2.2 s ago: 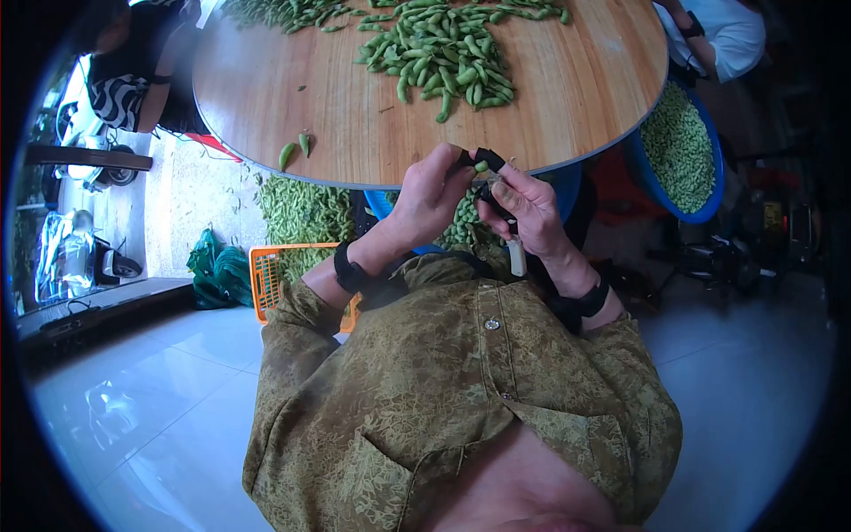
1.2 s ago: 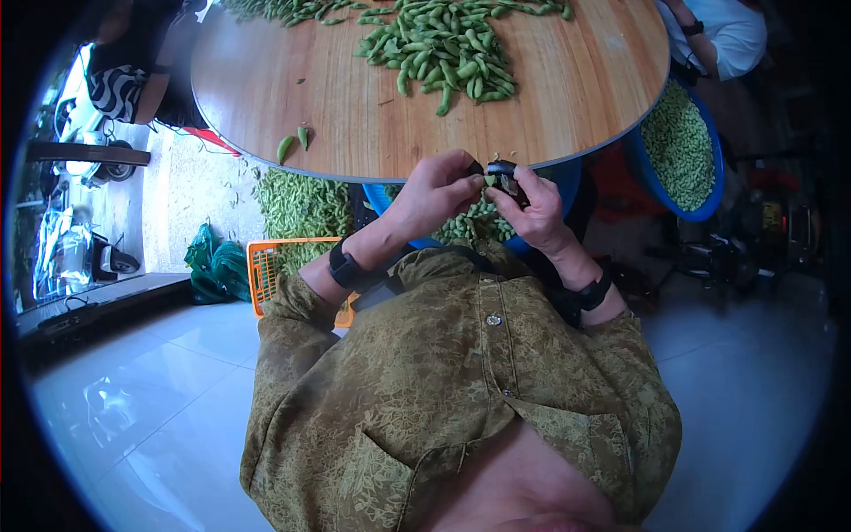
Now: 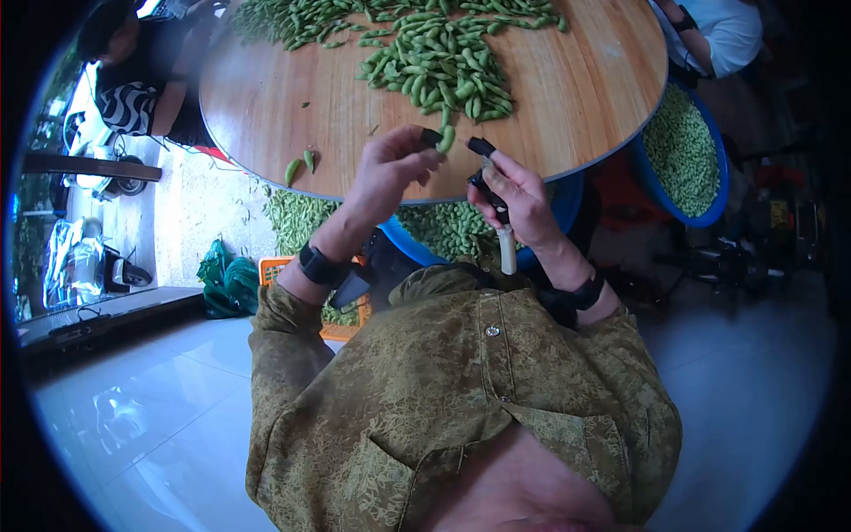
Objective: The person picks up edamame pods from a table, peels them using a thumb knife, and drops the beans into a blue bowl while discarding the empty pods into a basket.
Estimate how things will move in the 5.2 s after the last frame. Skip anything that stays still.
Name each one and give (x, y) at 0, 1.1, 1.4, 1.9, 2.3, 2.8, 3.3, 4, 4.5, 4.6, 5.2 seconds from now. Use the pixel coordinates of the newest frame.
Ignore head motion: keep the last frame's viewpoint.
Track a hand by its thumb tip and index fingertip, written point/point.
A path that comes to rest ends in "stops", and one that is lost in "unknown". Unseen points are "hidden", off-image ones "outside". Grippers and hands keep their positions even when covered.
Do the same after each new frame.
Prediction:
small knife with white handle: (504, 231) (523, 251) (518, 249) (518, 249) (517, 202) (504, 209) (505, 217) (490, 221) (495, 221) (494, 206) (509, 239)
green edamame pod: (445, 138) (482, 194) (481, 172) (484, 177) (491, 185) (482, 206) hidden hidden hidden hidden hidden
left hand: (434, 156)/(438, 145) (459, 191)/(471, 188) (469, 189)/(467, 172) (469, 171)/(474, 178) (479, 195)/(474, 188) (476, 218)/(464, 208) (470, 240)/(476, 213) (388, 147)/(398, 134) (398, 97)/(398, 87) (404, 110)/(396, 100) (458, 159)/(463, 164)
right hand: (490, 170)/(469, 150) (512, 189)/(485, 190) (503, 172)/(482, 169) (510, 182)/(485, 171) (497, 194)/(501, 175) (498, 212)/(502, 206) (503, 219)/(502, 204) (476, 225)/(482, 213) (478, 227)/(485, 213) (479, 216)/(475, 193) (498, 165)/(472, 152)

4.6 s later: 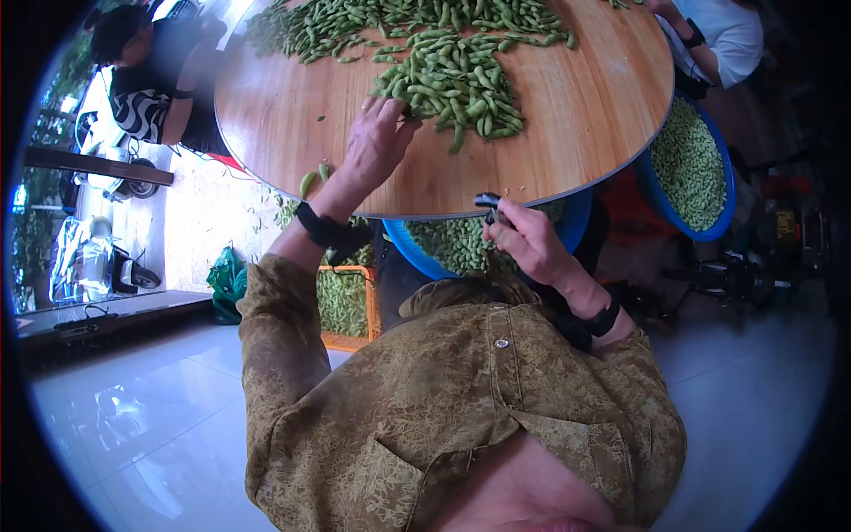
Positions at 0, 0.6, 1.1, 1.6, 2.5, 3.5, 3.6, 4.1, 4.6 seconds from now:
small knife with white handle: (504, 223) (518, 256) (520, 259) (526, 259) (521, 219) (496, 251) (510, 241) (500, 244) (506, 224)
green edamame pod: hidden (484, 167) (489, 178) (497, 181) (499, 202) (486, 242) (489, 238) hidden hidden
green edamame pod: hidden (411, 114) (411, 114) (411, 114) (411, 114) (411, 114) (411, 114) (411, 114) (438, 134)
left hand: (417, 128)/(410, 118) (470, 177)/(474, 182) (475, 186)/(480, 182) (479, 190)/(489, 186) (488, 220)/(487, 211) (479, 249)/(482, 242) (476, 252)/(483, 237) (372, 249)/(370, 245) (409, 116)/(404, 101)
right hand: (489, 233)/(485, 211) (509, 183)/(483, 171) (511, 191)/(484, 174) (516, 192)/(493, 185) (500, 209)/(505, 188) (494, 247)/(498, 241) (503, 240)/(510, 235) (489, 244)/(499, 236) (493, 230)/(488, 215)

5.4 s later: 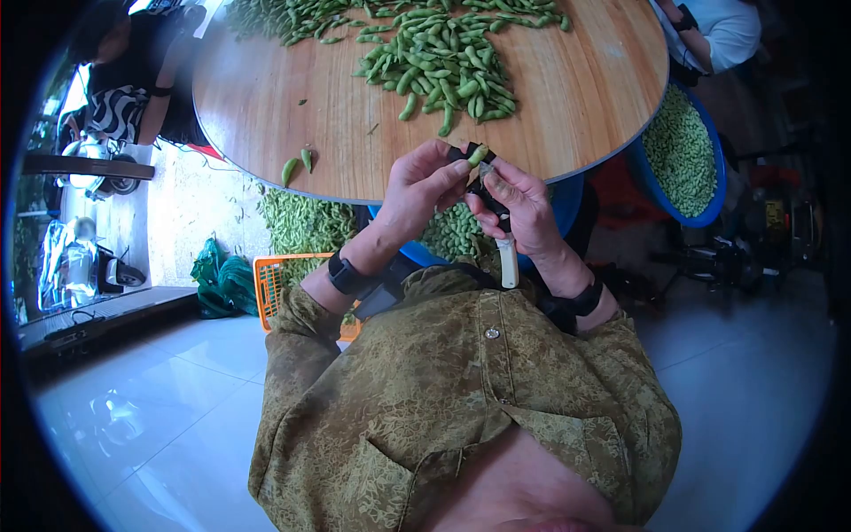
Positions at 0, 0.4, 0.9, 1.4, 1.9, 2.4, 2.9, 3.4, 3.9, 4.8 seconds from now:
small knife with white handle: (505, 242) (515, 245) (523, 250) (526, 255) (527, 260) (527, 264) (529, 237) (513, 241) (512, 241) (525, 252)
green edamame pod: (477, 156) (480, 167) (485, 172) (503, 181) (479, 215) (424, 200) (319, 168) stops
green edamame pod: (408, 106) (408, 106) (408, 106) (408, 106) (408, 106) (408, 106) (441, 130) (478, 159) (478, 164) (488, 171)
left hand: (462, 163)/(465, 164) (456, 161)/(463, 170) (478, 189)/(470, 171) (482, 176)/(487, 178) (473, 210)/(478, 192) (412, 204)/(410, 193) (412, 108)/(403, 102) (471, 169)/(469, 165) (471, 175)/(471, 168) (482, 193)/(472, 180)
right hand: (495, 173)/(467, 161) (502, 174)/(474, 167) (504, 179)/(483, 179) (518, 193)/(496, 188) (492, 225)/(482, 204) (491, 217)/(472, 186) (512, 181)/(493, 162) (501, 174)/(474, 158) (496, 177)/(472, 164) (512, 182)/(490, 178)

